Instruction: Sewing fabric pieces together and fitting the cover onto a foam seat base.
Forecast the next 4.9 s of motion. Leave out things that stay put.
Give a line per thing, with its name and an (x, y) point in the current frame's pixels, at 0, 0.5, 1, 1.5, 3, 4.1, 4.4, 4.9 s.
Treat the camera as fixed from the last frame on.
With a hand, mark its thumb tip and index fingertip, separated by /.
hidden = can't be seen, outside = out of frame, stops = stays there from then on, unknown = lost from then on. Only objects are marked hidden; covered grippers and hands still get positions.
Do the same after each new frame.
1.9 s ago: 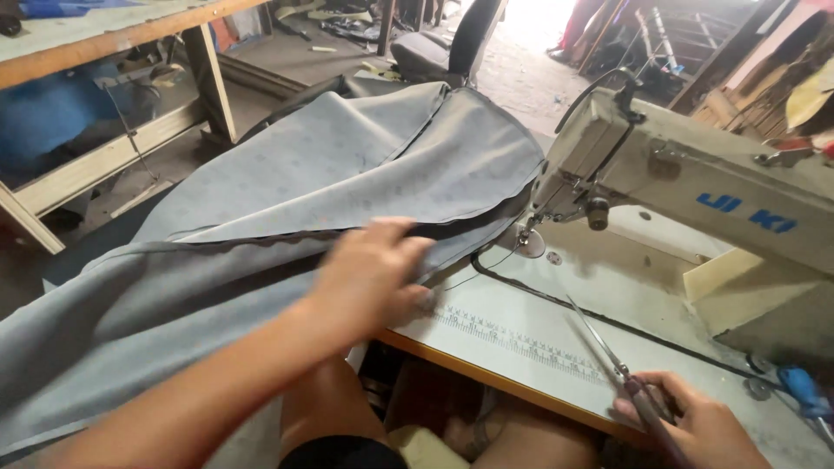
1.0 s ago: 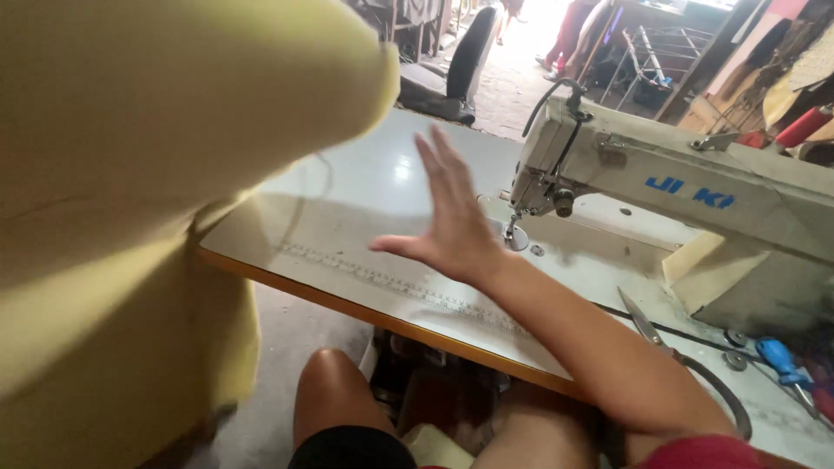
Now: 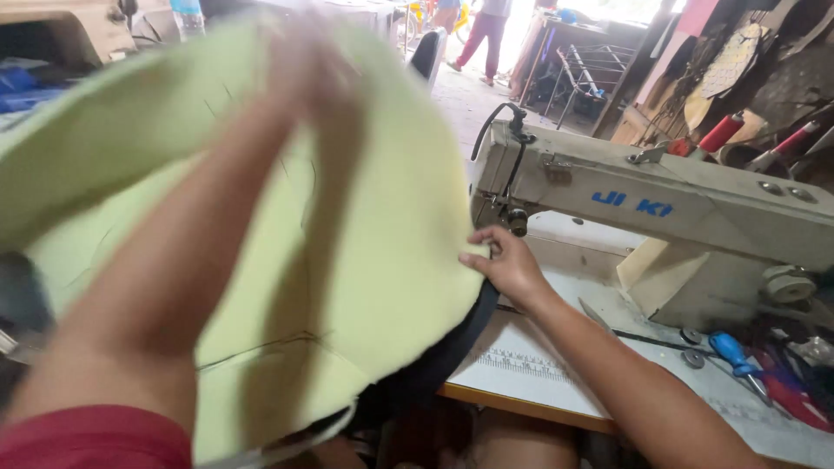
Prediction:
foam-backed fabric seat cover: (287, 248) (286, 272) (303, 286) (293, 293) (333, 219) stops
left hand: (408, 166)/(386, 127) (441, 253)/(444, 245) (236, 197)/(200, 176) (204, 241)/(175, 244) (453, 262)/(458, 260) (455, 268)/(468, 273) (456, 274)/(464, 273) (470, 311)/(475, 305)
right hand: (459, 263)/(469, 242) (475, 286)/(456, 264) (455, 306)/(453, 301) (455, 301)/(445, 297) (467, 291)/(455, 277) (473, 286)/(477, 280) (492, 275)/(491, 271) (475, 248)/(483, 249)

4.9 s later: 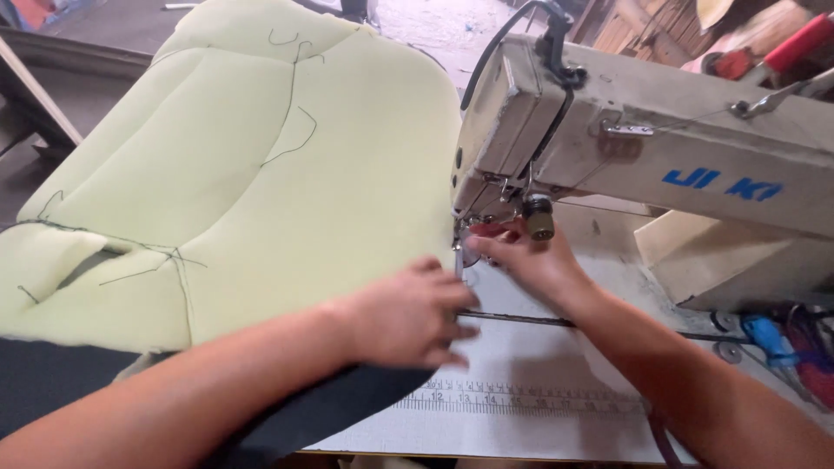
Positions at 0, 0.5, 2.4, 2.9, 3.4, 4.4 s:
left hand: (465, 350)/(471, 333) (450, 264)/(461, 255) (440, 271)/(432, 279) (439, 269)/(432, 275) (363, 359)/(424, 295) (439, 283)/(441, 274)
right hand: (463, 239)/(473, 234) (455, 258)/(457, 258) unknown

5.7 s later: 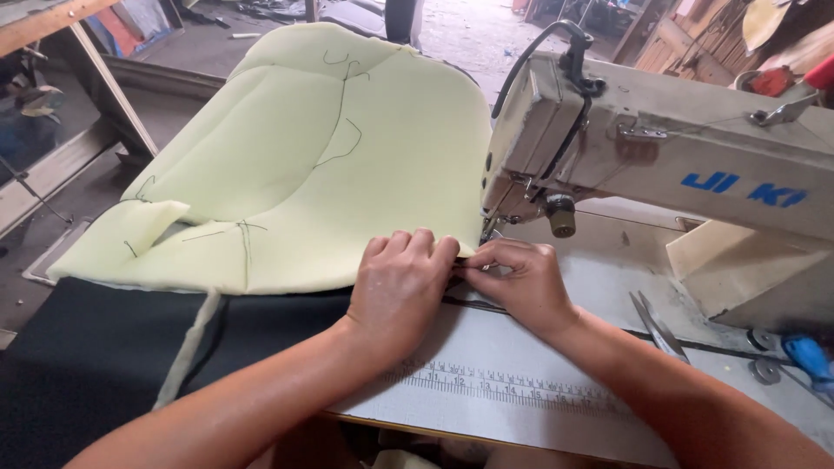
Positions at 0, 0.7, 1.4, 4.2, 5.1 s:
left hand: (446, 266)/(442, 259) (441, 275)/(443, 271) (456, 322)/(464, 308) (462, 274)/(466, 269) (468, 267)/(473, 260)
right hand: (463, 268)/(466, 269) (464, 289)/(469, 264) (470, 302)/(470, 299) unknown

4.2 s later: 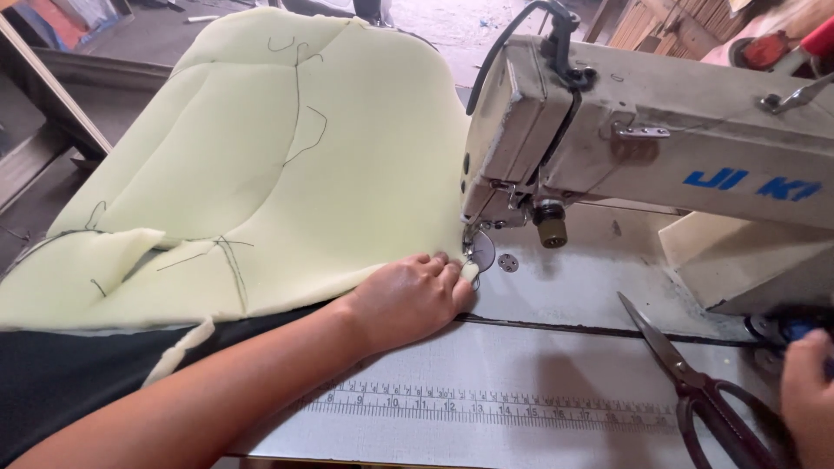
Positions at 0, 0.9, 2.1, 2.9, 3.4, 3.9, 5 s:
foam-backed fabric seat cover: (261, 208) (259, 208) (249, 208) (229, 263) (230, 244) (231, 253) (248, 235)
thin strip of scrap foam: (179, 352) (179, 352) (179, 352) (78, 392) outside hidden hidden
left hand: (451, 289)/(455, 283) (458, 278)/(462, 269) (387, 298)/(416, 255) (82, 376)/(83, 369) (259, 331)/(291, 289) (452, 276)/(444, 280) (443, 284)/(434, 278)

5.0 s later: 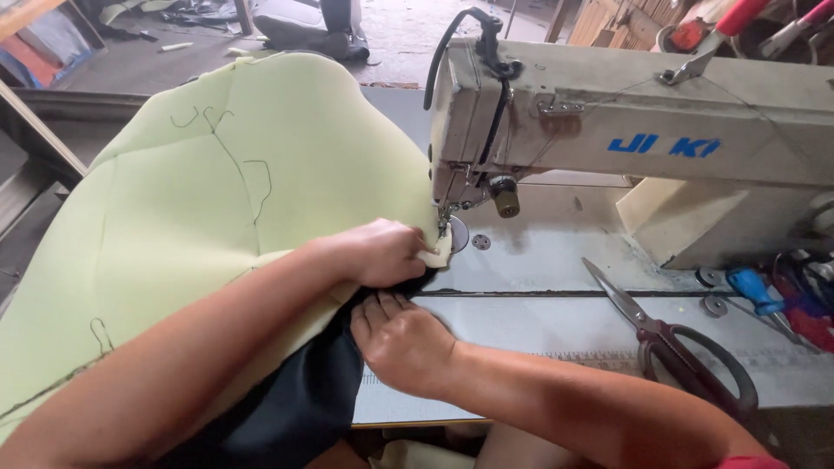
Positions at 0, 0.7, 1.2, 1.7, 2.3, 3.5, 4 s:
foam-backed fabric seat cover: (235, 234) (343, 187) (338, 184) (254, 225) (236, 244) (224, 258) (223, 262)
left hand: (418, 265)/(411, 262) (426, 294)/(441, 259) (424, 294)/(435, 266) (425, 293)/(433, 267) (420, 285)/(423, 272) (436, 272)/(434, 248) (394, 280)/(405, 265)
right hand: (371, 329)/(359, 307) (792, 276)/(772, 259) outside (826, 283)/(816, 272) (460, 252)/(447, 250) (448, 277)/(456, 276) (411, 439)/(373, 412)

